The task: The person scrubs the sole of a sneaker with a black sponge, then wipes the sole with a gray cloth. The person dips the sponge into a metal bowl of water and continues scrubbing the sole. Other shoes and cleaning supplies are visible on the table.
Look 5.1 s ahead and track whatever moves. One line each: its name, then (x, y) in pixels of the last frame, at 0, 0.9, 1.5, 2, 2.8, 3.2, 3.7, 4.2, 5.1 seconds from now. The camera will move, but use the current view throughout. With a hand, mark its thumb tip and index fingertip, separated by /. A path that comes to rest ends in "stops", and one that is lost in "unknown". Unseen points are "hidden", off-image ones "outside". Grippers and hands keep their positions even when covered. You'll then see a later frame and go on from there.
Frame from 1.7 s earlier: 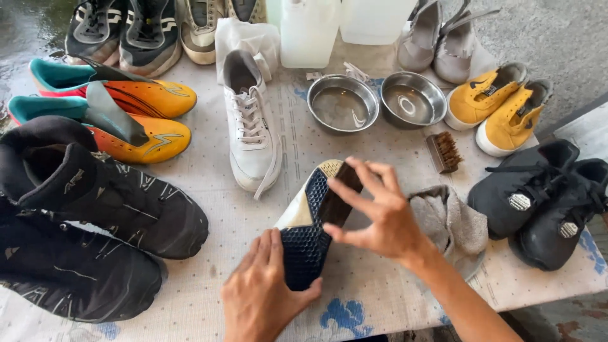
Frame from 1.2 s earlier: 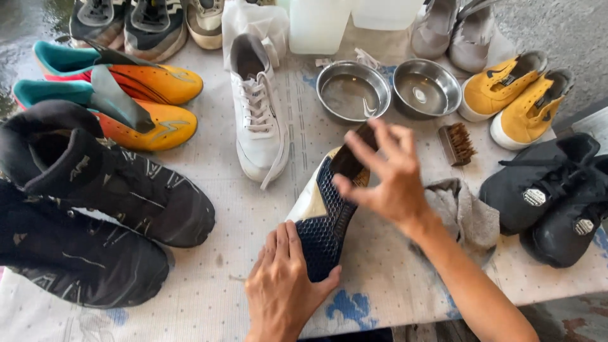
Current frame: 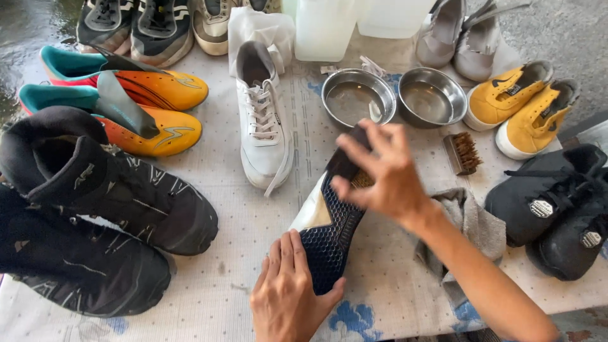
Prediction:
black scrubbing sponge: (350, 155) (364, 213) (366, 218) (352, 186) (340, 204) (355, 182) (363, 181) (363, 216) (380, 91)
right hand: (330, 182)/(337, 138) (346, 247)/(355, 199) (350, 254)/(356, 206) (333, 212)/(340, 170) (320, 236)/(323, 187) (328, 203)/(343, 161) (339, 200)/(352, 157) (346, 252)/(354, 204) (364, 106)/(378, 78)

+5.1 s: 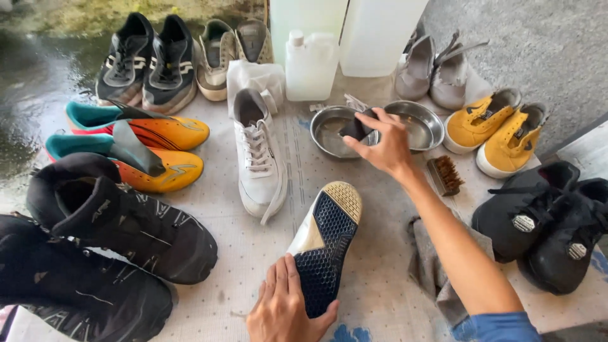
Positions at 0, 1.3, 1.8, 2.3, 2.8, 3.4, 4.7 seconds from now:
black scrubbing sponge: (359, 126) (346, 137) stops
gray cloth: (437, 261) (434, 259) (405, 240) (410, 239) (387, 207) (328, 192) (343, 206)
left hand: (337, 303)/(285, 256) (343, 308)/(288, 251) (345, 327)/(299, 233) (306, 302)/(280, 230) (313, 314)/(279, 236) (337, 332)/(275, 246) (333, 331)/(276, 251)
right hand: (346, 140)/(357, 115) (431, 244)/(435, 223) (421, 227)/(415, 207) (430, 215)/(416, 208) (393, 197)/(395, 173) (339, 202)/(320, 175) (333, 207)/(326, 182)

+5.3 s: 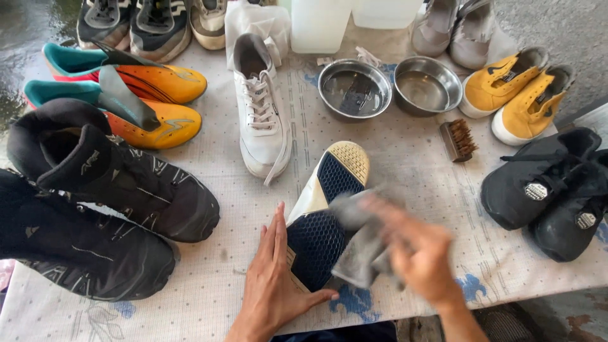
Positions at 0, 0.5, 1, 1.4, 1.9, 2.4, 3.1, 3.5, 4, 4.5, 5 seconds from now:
gray cloth: (368, 234) (382, 162) (360, 243) (406, 169) (364, 182) (390, 178) (389, 165) (404, 196) (393, 188) (367, 181) (383, 211)
left hand: (342, 300)/(277, 209) (338, 293)/(279, 210) (333, 300)/(281, 208) (308, 271)/(282, 209) (293, 268)/(285, 210) (297, 265)/(284, 209) (298, 250)/(286, 211) (297, 249)/(287, 212) stops
right hand: (392, 227)/(368, 207) (362, 174)/(351, 155) (357, 294)/(327, 282) (418, 150)/(415, 119) (340, 218)/(315, 206) (355, 141)/(338, 136) (359, 161)/(332, 151) (399, 193)/(383, 173) (366, 201)/(367, 182) (334, 161)/(326, 139) (354, 232)/(343, 216)

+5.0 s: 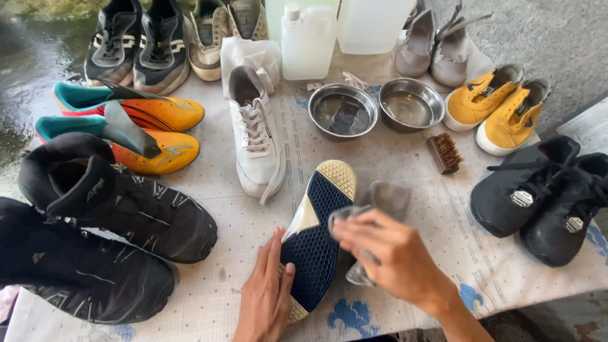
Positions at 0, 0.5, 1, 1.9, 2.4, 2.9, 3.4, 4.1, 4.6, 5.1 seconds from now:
white sneaker with navy and tan sole: (314, 237) (316, 239) (322, 213) (320, 215) (319, 218) (319, 218) (322, 219) (326, 213) (321, 217) (322, 215)
gray cloth: (371, 223) (369, 213) (369, 257) (338, 268) (341, 235) (339, 269) (338, 237) (333, 265) (389, 248) (441, 216)
left hand: (289, 264)/(280, 230) (324, 309)/(275, 232) (330, 283)/(283, 203) (270, 262)/(293, 215) (254, 254)/(281, 207) (266, 248)/(294, 211) (293, 256)/(295, 211) (314, 261)/(319, 229) (329, 300)/(308, 233) (322, 289)/(336, 215)
right hand: (346, 245)/(333, 230) (340, 223)/(332, 207) (387, 249)/(378, 230) (296, 325)/(283, 317) (303, 242)/(295, 231) outside/(287, 335) (322, 246)/(317, 224) (325, 228)/(315, 229) (391, 206)/(383, 185) (371, 124)/(359, 109)

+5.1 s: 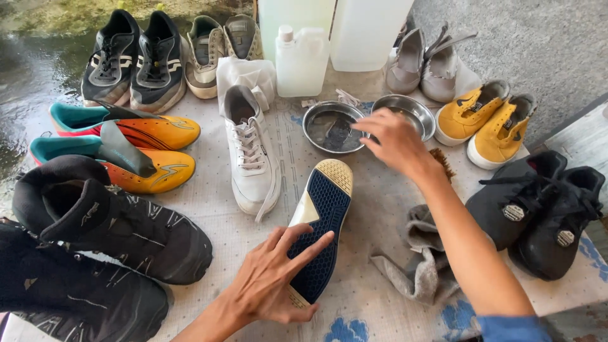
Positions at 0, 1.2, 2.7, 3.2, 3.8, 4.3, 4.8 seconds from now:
black scrubbing sponge: (338, 132) (329, 122) (334, 108) (336, 108) (334, 112) (339, 99) (345, 99)
left hand: (318, 308)/(331, 233) (290, 263)/(291, 207) (288, 244)/(295, 210) (292, 246)/(300, 214) (287, 239)/(300, 213) stops
right hand: (364, 141)/(352, 127) (333, 134)/(330, 112) (330, 122)/(334, 94) (332, 121)/(335, 92) (329, 127)/(333, 99) (332, 110)/(345, 85) (343, 112)/(345, 85)

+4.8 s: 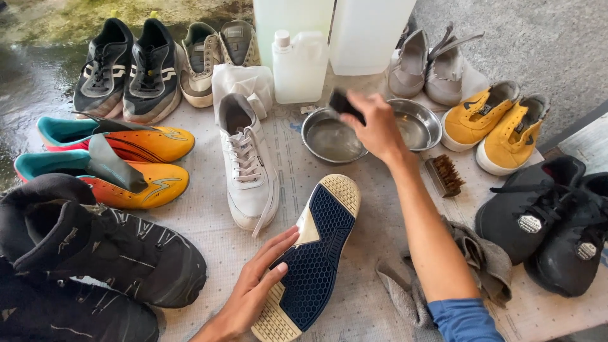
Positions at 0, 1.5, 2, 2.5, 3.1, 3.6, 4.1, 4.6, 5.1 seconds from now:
black scrubbing sponge: (346, 106) (335, 111) (337, 111) (346, 91) (333, 111) (333, 123) (349, 86) (384, 90) (410, 116)
right hand: (344, 120)/(345, 91) (338, 123)/(336, 103) (341, 123)/(339, 102) (348, 103)/(351, 84) (336, 123)/(330, 103) (330, 133)/(325, 116) (350, 97)/(356, 73) (376, 95)/(387, 75) (403, 121)/(409, 108)

